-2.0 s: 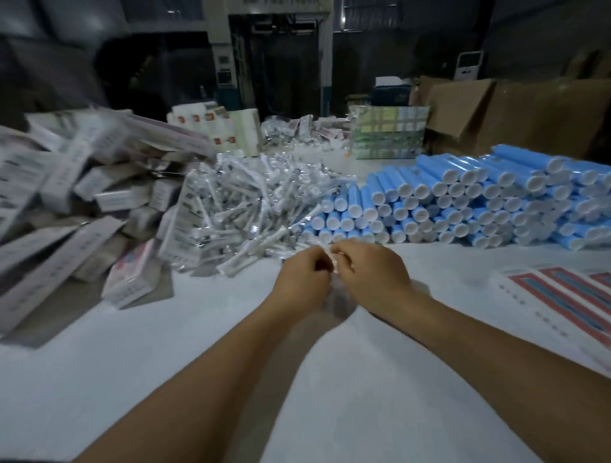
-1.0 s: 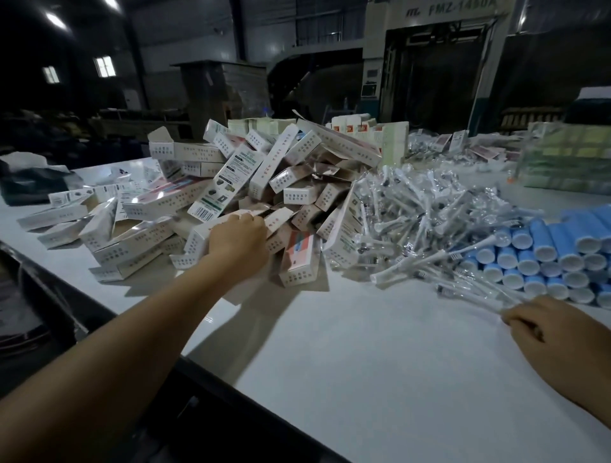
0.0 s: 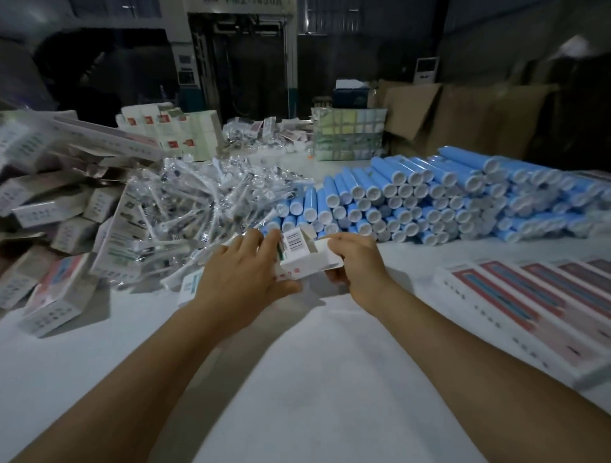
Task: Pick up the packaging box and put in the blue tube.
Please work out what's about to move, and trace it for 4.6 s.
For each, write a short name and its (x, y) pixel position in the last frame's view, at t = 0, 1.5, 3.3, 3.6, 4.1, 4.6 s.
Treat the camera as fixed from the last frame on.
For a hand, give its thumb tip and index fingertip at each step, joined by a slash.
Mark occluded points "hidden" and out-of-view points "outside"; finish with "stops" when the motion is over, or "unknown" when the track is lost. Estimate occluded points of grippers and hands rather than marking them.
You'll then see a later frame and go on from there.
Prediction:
white and red toothbrush box: (258, 269) (261, 278) (268, 299) (265, 291) (261, 285) (257, 284)
blue tube with white cap: (468, 159) (386, 192) hidden hidden hidden hidden
plastic-wrapped white brush head: hidden hidden (294, 185) (360, 240) hidden hidden
left hand: (299, 283)/(276, 230) (316, 280)/(295, 238) (312, 296)/(294, 262) (324, 283)/(297, 245) (313, 271)/(284, 239) (313, 275)/(281, 235)
right hand: (329, 246)/(320, 246) (385, 190)/(401, 170) (299, 181)/(299, 165) (374, 225)/(382, 226) (353, 228)/(341, 235) (327, 251)/(320, 238)

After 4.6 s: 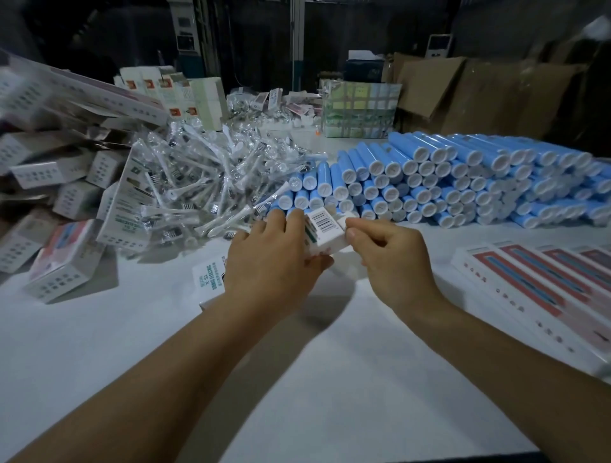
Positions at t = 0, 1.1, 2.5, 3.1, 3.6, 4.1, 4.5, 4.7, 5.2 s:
white and red toothbrush box: (272, 258) (275, 269) (289, 266) (290, 269) (286, 270) (285, 273) (289, 275) (288, 277) (286, 269)
left hand: (331, 250)/(298, 208) (340, 263)/(312, 215) (354, 261)/(318, 218) (347, 272)/(313, 230) (351, 272)/(318, 225) (323, 301)/(306, 241) (354, 268)/(320, 223) (355, 277)/(321, 239) (336, 258)/(321, 213)
right hand: (347, 226)/(340, 212) (341, 237)/(335, 254) (355, 225)/(335, 218) (357, 232)/(337, 218) (356, 237)/(342, 218) (352, 236)/(341, 226) (351, 233)/(340, 220) (352, 235)/(340, 224) (337, 235)/(330, 226)

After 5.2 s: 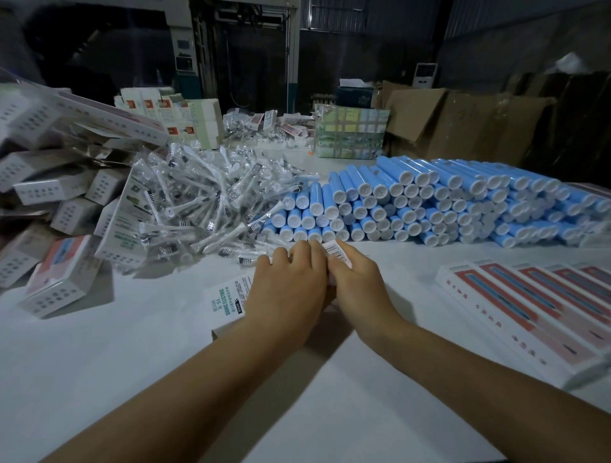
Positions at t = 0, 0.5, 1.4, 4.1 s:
white and red toothbrush box: (279, 285) (267, 230) (460, 292) (444, 279)
left hand: (327, 275)/(312, 232) (214, 183)/(256, 195) (267, 220)/(300, 243) (180, 280)/(170, 205)
right hand: (327, 253)/(321, 244) (279, 268)/(290, 217) (472, 335)/(459, 304) (291, 231)/(280, 264)

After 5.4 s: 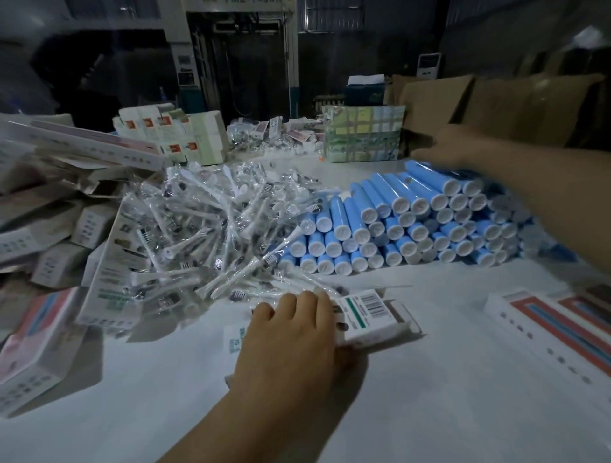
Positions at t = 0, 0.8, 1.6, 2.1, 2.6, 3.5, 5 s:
white and red toothbrush box: (320, 329) (315, 310) (320, 337) (320, 337) (320, 338) (322, 313) (308, 329)
left hand: (354, 340)/(316, 324) (352, 330)/(315, 279) (354, 342)/(318, 304) unknown
right hand: (407, 156)/(430, 160) (440, 181)/(475, 133) (343, 224)/(347, 257) (252, 292)/(225, 292) (244, 216)/(222, 209) (400, 254)/(384, 271) (379, 287)/(368, 301)

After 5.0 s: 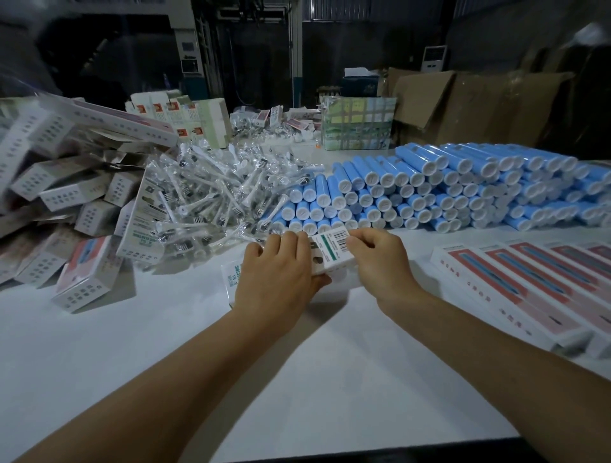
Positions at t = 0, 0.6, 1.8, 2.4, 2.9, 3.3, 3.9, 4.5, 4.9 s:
white and red toothbrush box: (291, 265) (309, 249) (299, 257) (293, 257) (293, 252) (294, 234) (275, 222) (484, 300) (487, 286)
left hand: (327, 272)/(296, 237) (340, 264)/(303, 231) (323, 276)/(288, 243) (326, 266)/(291, 229) (333, 266)/(299, 223) (326, 229)/(300, 221) (255, 195)/(289, 204) (284, 219)/(306, 230) (320, 262)/(326, 276)
right hand: (347, 236)/(338, 246) (349, 220)/(343, 212) (348, 228)/(336, 209) (341, 233)/(330, 219) (337, 232)/(340, 207) (342, 213)/(335, 196) (288, 253)/(300, 210) (476, 324)/(489, 306) (442, 282)/(459, 268)

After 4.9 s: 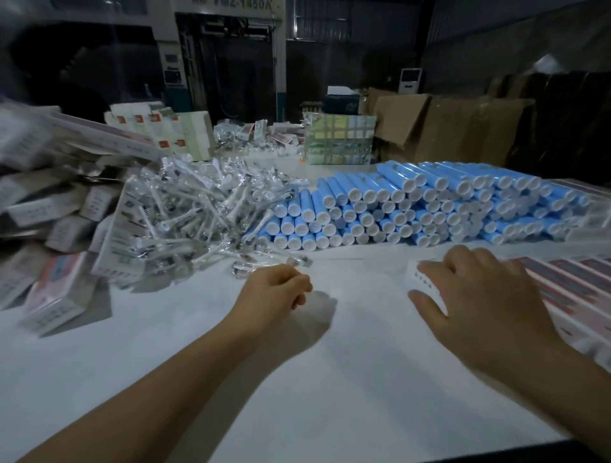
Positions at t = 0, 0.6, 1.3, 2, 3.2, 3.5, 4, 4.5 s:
white and red toothbrush box: hidden outside outside (79, 224) (257, 278) (263, 280) (275, 275) (277, 278)
left hand: (304, 279)/(310, 293) (292, 270)/(298, 297) outside (99, 201)/(106, 218) (299, 285)/(284, 234) (306, 285)/(290, 242) (313, 275)/(303, 239) (316, 280)/(304, 238)
right hand: (422, 297)/(437, 283) (283, 284)/(283, 284) (294, 268)/(290, 270) (273, 265)/(268, 266) (321, 256)/(304, 252) (376, 164)/(372, 173) (382, 164)/(386, 170) (377, 154)/(385, 136)

